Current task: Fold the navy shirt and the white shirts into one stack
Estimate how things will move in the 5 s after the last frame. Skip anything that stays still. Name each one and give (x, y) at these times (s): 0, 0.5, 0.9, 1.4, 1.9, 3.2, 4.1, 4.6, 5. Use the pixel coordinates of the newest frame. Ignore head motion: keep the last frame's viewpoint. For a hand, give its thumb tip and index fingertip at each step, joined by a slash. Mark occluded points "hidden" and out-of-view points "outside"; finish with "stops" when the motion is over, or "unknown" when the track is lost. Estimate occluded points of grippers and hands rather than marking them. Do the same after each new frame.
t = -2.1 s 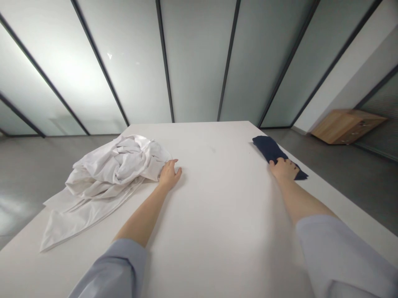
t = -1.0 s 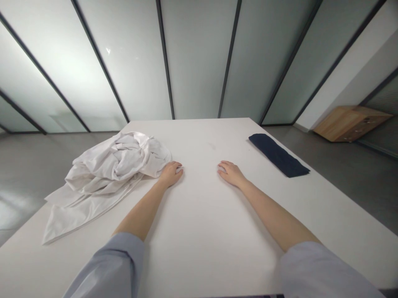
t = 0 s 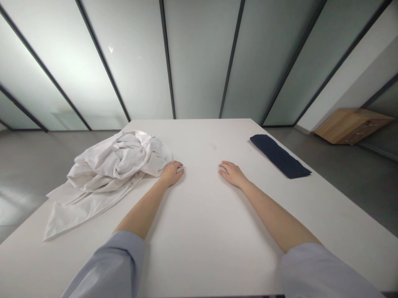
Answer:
white button-up shirt: (132, 153) (132, 153) (132, 153) (131, 149) (206, 165) (211, 166) (201, 161) (211, 164) (208, 164)
left hand: (182, 170)/(183, 167) (183, 170)/(184, 166) (164, 153)/(159, 139) (125, 138)/(126, 136) (217, 166)/(218, 162) (196, 169)/(194, 164) (169, 153)/(174, 156) (190, 161)/(179, 147) (187, 165)/(174, 151)
right hand: (220, 171)/(218, 166) (220, 171)/(218, 166) (220, 171)/(218, 166) (220, 170)/(218, 166) (247, 156)/(245, 154) (253, 153)/(247, 155) (234, 166)/(228, 164) unknown

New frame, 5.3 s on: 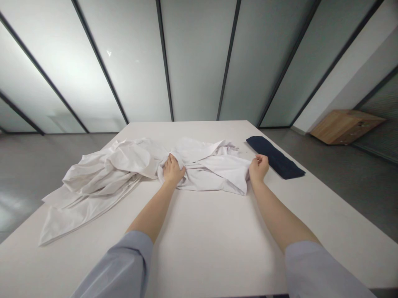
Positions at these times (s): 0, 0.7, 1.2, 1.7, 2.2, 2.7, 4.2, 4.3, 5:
white button-up shirt: (207, 166) (211, 168) (208, 170) (213, 184) (213, 196) (216, 199) (215, 213) (215, 213) (213, 209)
left hand: (183, 167)/(171, 152) (169, 153)/(173, 153) (192, 173)/(193, 164) (209, 187)/(202, 186) (202, 172)/(201, 166) (196, 173)/(190, 166) (187, 163)/(186, 169) (187, 160)/(186, 166) (199, 174)/(192, 166)
right hand: (254, 159)/(253, 156) (246, 164)/(243, 160) (214, 175)/(217, 164) (216, 176)/(218, 165) (216, 176)/(215, 179) (279, 152)/(272, 147) (223, 172)/(218, 167) (221, 172)/(216, 167) (211, 171)/(210, 167)

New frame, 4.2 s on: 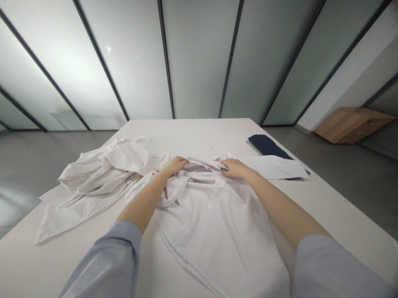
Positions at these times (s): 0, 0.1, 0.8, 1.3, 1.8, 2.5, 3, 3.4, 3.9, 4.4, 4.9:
white button-up shirt: (215, 214) (215, 213) (213, 209) (205, 202) (211, 189) (205, 192) (206, 200) stops
left hand: (187, 162)/(186, 168) (187, 159)/(185, 165) (199, 173)/(192, 165) (188, 169)/(185, 161) (202, 178)/(192, 167) (182, 159)/(179, 160) (198, 165)/(195, 162) (193, 169)/(191, 162) (188, 173)/(185, 165) stops
right hand: (223, 172)/(218, 167) (222, 171)/(217, 166) (211, 170)/(210, 166) (214, 177)/(215, 170) (215, 162)/(215, 157) (211, 194)/(205, 181) (189, 203)/(190, 188) (212, 173)/(212, 166) (225, 163)/(221, 163) (291, 160)/(300, 156) (297, 163)/(302, 168)

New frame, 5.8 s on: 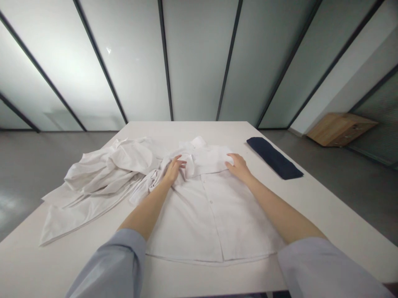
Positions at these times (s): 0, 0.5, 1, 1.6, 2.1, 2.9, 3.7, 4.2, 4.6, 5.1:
white button-up shirt: (210, 199) (210, 199) (210, 199) (210, 199) (210, 200) (211, 198) (210, 198) (209, 177) stops
left hand: (180, 161)/(181, 155) (188, 171)/(191, 166) unknown
right hand: (227, 161)/(225, 156) (228, 169)/(232, 159) (236, 163)/(237, 157) (231, 166)/(234, 160) (234, 160)/(234, 160) (231, 153)/(231, 155) (214, 170)/(218, 164) (219, 161)/(222, 157) (215, 167)/(216, 163) (218, 168)/(217, 165)

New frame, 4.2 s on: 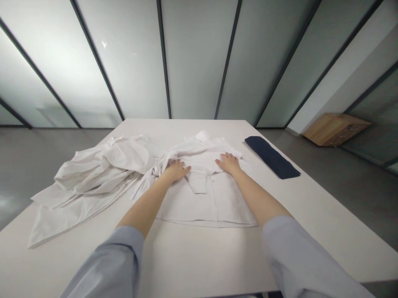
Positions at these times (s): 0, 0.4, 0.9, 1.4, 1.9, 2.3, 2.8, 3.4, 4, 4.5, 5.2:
white button-up shirt: (206, 176) (203, 173) (204, 175) (204, 175) (204, 175) (206, 180) (209, 190) stops
left hand: (188, 171)/(187, 168) (185, 162)/(185, 158) (182, 172)/(183, 170) (182, 165)/(178, 175) (189, 177)/(186, 166) (192, 184)/(187, 173) (189, 169)/(186, 164) (175, 151)/(174, 154) (172, 165)/(164, 162) (189, 146)/(187, 140) (176, 158)/(180, 162)
right hand: (217, 160)/(220, 156) (212, 166)/(214, 162) (216, 167)/(215, 164) (219, 164)/(218, 163) (213, 170)/(217, 161) (215, 175)/(217, 164) (222, 171)/(222, 168) (222, 172)/(221, 168) (221, 172)/(221, 166) (205, 169)/(205, 166) (192, 159)/(187, 161)

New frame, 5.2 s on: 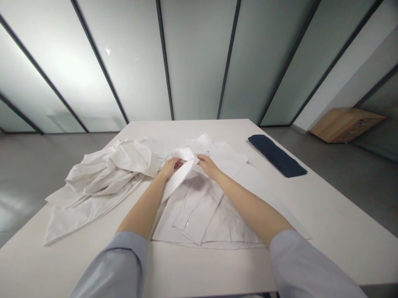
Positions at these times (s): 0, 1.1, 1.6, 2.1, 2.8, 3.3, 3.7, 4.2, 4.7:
white button-up shirt: (211, 190) (209, 188) (210, 189) (210, 188) (210, 189) (211, 190) (212, 198) (214, 204) (215, 206)
left hand: (179, 159)/(183, 163) (176, 168)/(180, 160) (182, 169)/(183, 163) (181, 167)/(185, 165) (167, 162)/(167, 158) (183, 170)/(185, 168) (185, 170)/(190, 168) (170, 155)/(172, 159) unknown
right hand: (194, 160)/(190, 162) (236, 153)/(233, 154) (233, 169)/(229, 158) (251, 173)/(248, 167) (247, 178)/(240, 171) (240, 180)/(238, 178) (220, 171)/(218, 163) (204, 177)/(203, 170) (209, 178)/(206, 171)

